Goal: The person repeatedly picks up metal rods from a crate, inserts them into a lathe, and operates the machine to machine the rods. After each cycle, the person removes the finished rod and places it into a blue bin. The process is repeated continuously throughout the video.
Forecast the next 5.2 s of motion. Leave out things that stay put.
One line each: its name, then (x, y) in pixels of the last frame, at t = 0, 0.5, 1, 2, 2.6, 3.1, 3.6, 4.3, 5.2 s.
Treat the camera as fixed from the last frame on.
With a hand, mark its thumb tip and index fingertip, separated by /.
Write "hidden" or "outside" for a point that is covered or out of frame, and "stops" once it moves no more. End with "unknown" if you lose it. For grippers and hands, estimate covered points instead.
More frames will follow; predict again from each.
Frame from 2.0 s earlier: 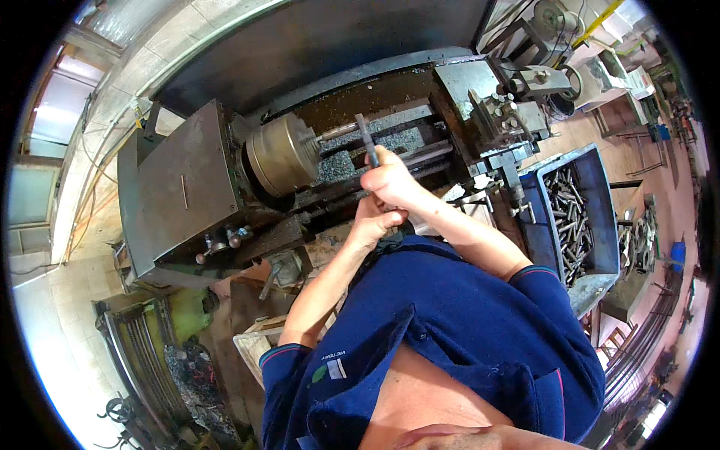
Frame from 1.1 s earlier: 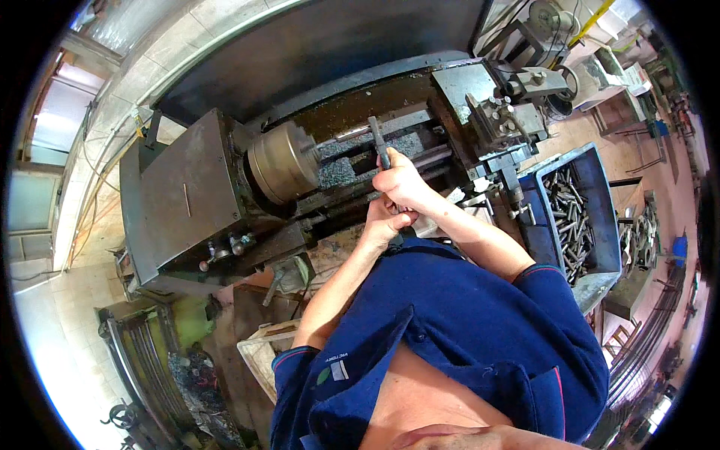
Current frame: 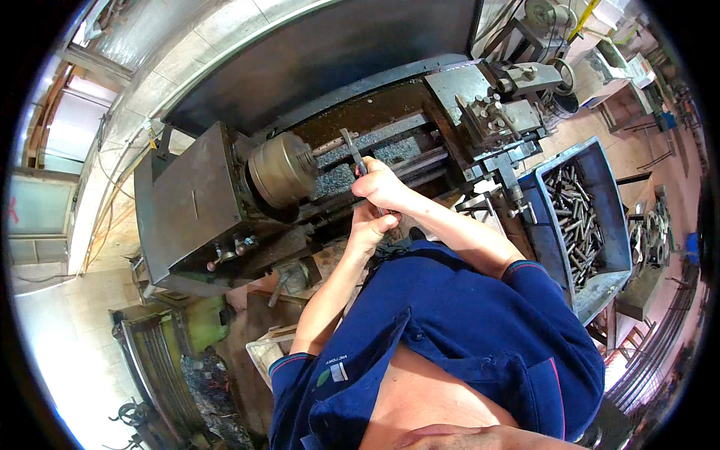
pliers with red and black handles: (361, 168) (360, 167) (417, 165) (537, 251) (516, 252) (448, 267) (426, 290) (373, 319) (404, 297)
short hollow metal rod: (333, 144) (331, 144) (405, 126) (575, 234) hidden hidden hidden hidden hidden
short hollow metal rod: hidden hidden hidden hidden hidden hidden hidden (325, 324) (377, 288)
left hand: (398, 220)/(393, 205) (397, 219)/(392, 206) (427, 221)/(413, 195) (433, 253)/(434, 231) (406, 307)/(394, 293) (322, 372)/(317, 369) (336, 352)/(333, 350) (319, 339)/(320, 327) (369, 293)/(374, 287)
right hand: (360, 185)/(363, 176) (358, 186)/(361, 176) (408, 179)/(403, 164) (543, 251)/(533, 241) (537, 247)/(504, 231) (457, 260)/(431, 257) (429, 284)/(408, 276) (388, 334)/(380, 329) (407, 320)/(411, 307)

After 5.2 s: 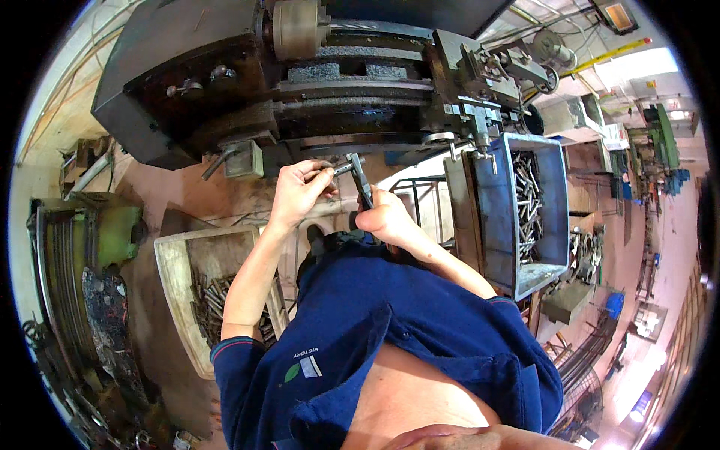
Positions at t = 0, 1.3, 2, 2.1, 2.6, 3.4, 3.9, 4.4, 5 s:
pliers with red and black handles: (363, 191) (395, 104) (404, 65) (401, 65) (366, 63) (374, 64) (363, 63) (372, 60) (362, 60)
short hollow metal rod: (339, 170) (383, 72) (391, 38) (386, 36) (350, 36) (359, 38) (347, 37) (356, 31) (349, 33)
left hand: (332, 169)/(335, 169) (406, 168)/(402, 147) (421, 114)/(414, 102) (416, 113)/(411, 105) (384, 115)/(381, 106) (390, 114)/(386, 106) (381, 113)/(377, 107) (391, 109)/(386, 106) (382, 110)/(377, 106)
right hand: (362, 217)/(366, 207) (382, 116)/(386, 110) (395, 79)/(394, 70) (390, 78)/(391, 71) (360, 76)/(362, 69) (363, 76)/(366, 73) (355, 77)/(358, 72) (363, 69)/(365, 70) (354, 71)/(355, 69)

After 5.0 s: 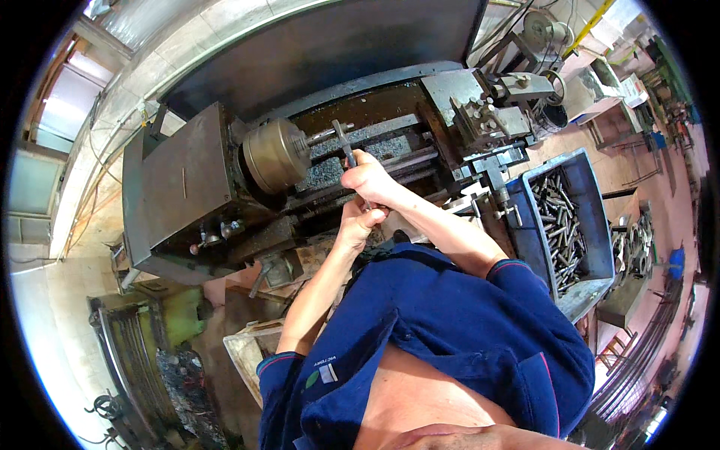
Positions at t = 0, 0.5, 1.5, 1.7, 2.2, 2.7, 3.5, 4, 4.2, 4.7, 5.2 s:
pliers with red and black handles: (351, 160) (352, 159) (464, 208) (478, 224) (514, 248) (547, 276) (439, 275) (416, 293) (419, 293) (376, 307) (380, 313)
short hollow metal rod: (327, 134) (325, 134) (468, 167) (496, 198) (538, 244) hidden hidden hidden hidden hidden hidden
short hollow metal rod: hidden hidden hidden hidden hidden hidden hidden hidden hidden (286, 356) (346, 306)
left hand: (386, 213)/(383, 201) (384, 212)/(382, 201) (441, 270)/(454, 243) (450, 269)/(456, 232) (479, 273)/(484, 232) (508, 302)/(513, 272) (283, 372)/(274, 365) (300, 364)/(295, 362) (297, 365)/(292, 362) (281, 365)/(284, 360) (338, 314)/(340, 310)
right hand: (347, 175)/(349, 169) (347, 176)/(349, 170) (444, 221)/(455, 201) (459, 238)/(471, 211) (506, 255)/(509, 228) (561, 277)/(558, 262) (451, 266)/(421, 258) (422, 282)/(398, 280) (425, 284)/(403, 279) (383, 317)/(367, 308) (387, 335)/(387, 324)

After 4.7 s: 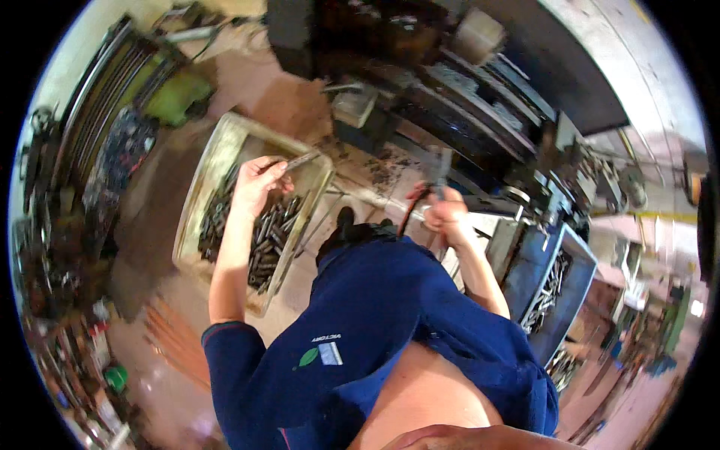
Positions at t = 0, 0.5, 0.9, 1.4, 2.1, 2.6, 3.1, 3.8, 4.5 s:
pliers with red and black handles: (431, 191) (434, 197) (439, 198) (449, 195) (517, 137) (524, 120) (504, 100) (498, 98) (506, 102)
short hollow metal rod: (297, 162) (422, 162) (433, 166) (447, 166) (522, 108) (528, 92) (502, 71) (498, 70) (507, 75)
left hand: (283, 164)/(287, 165) (415, 159)/(413, 161) (428, 161)/(426, 164) (442, 159)/(439, 164) (505, 184)/(505, 163) (518, 161)/(518, 151) (502, 144)/(497, 138) (495, 147)/(493, 136) (500, 147)/(499, 139)
right hand: (431, 204)/(419, 187) (425, 220)/(425, 214) (425, 217)/(430, 211) (433, 209)/(437, 204) (507, 138)/(509, 136) (511, 124)/(514, 120) (491, 106)/(493, 105) (487, 104)/(490, 102) (493, 107)/(497, 107)

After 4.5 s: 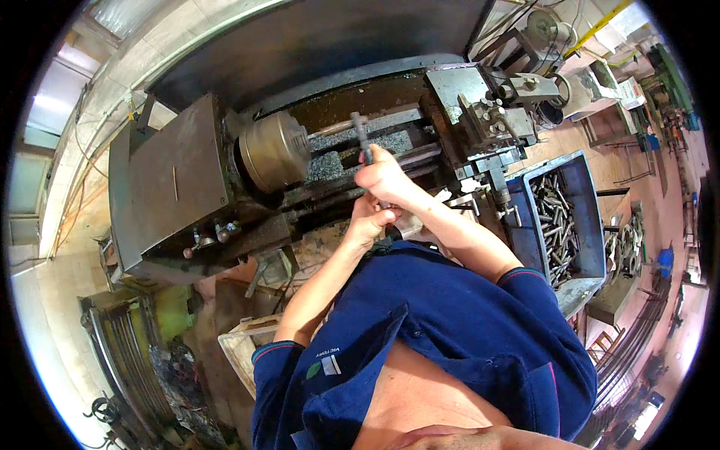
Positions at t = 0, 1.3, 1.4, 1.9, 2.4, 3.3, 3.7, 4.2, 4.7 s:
pliers with red and black handles: (367, 153) (366, 151) (354, 153) (380, 146) (436, 184) (547, 238) (504, 250) (422, 273) (404, 277)
short hollow metal rod: (342, 126) (339, 124) (328, 128) (354, 119) (452, 157) hidden hidden hidden hidden
left hand: (398, 212)/(394, 194) (396, 207)/(391, 196) (389, 207)/(384, 198) (411, 202)/(404, 191) (420, 234)/(408, 192) (381, 278)/(369, 266) (371, 285)/(365, 298) (283, 372)/(278, 371) (293, 375)/(292, 375)
right hand: (361, 175)/(365, 163) (358, 167)/(361, 163) (349, 171)/(353, 167) (374, 160)/(377, 158) (429, 201)/(425, 174) (561, 246)/(556, 231) (522, 247)/(496, 232) (435, 266)/(405, 256) (410, 266)/(384, 266)

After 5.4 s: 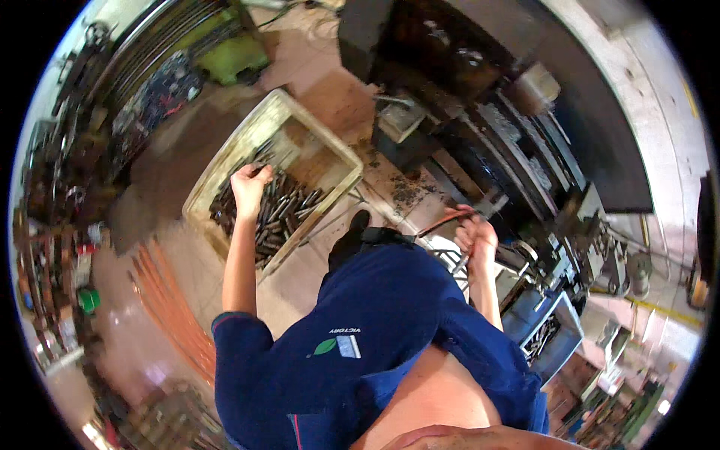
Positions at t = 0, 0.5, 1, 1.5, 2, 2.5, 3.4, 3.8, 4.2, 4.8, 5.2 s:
pliers with red and black handles: (461, 222) (448, 206) (462, 219) (463, 225) (507, 219) (543, 201) (549, 163) (547, 163) (544, 160) (541, 156) (542, 148)
short hollow metal rod: (262, 169) (450, 159) (466, 182) (471, 191) (521, 188) (554, 174) (555, 136) (553, 138) (550, 135) (547, 129) (549, 120)
left hand: (269, 167)/(267, 168) (432, 159)/(431, 150) (456, 181)/(459, 172) (462, 184)/(467, 173) (467, 250)/(477, 233) (516, 241)/(522, 224) (538, 205)/(531, 197) (534, 205)/(527, 197) (528, 202)/(525, 196) (526, 200)/(523, 192) (523, 193)/(521, 187)
right hand: (474, 219)/(463, 208) (441, 228)/(435, 220) (454, 236)/(454, 240) (447, 237)/(445, 231) (493, 217)/(501, 216) (534, 199)/(535, 199) (538, 163)/(538, 164) (534, 165)/(538, 164) (531, 162)/(534, 161) (529, 159)/(534, 157) (532, 150)/(535, 151)

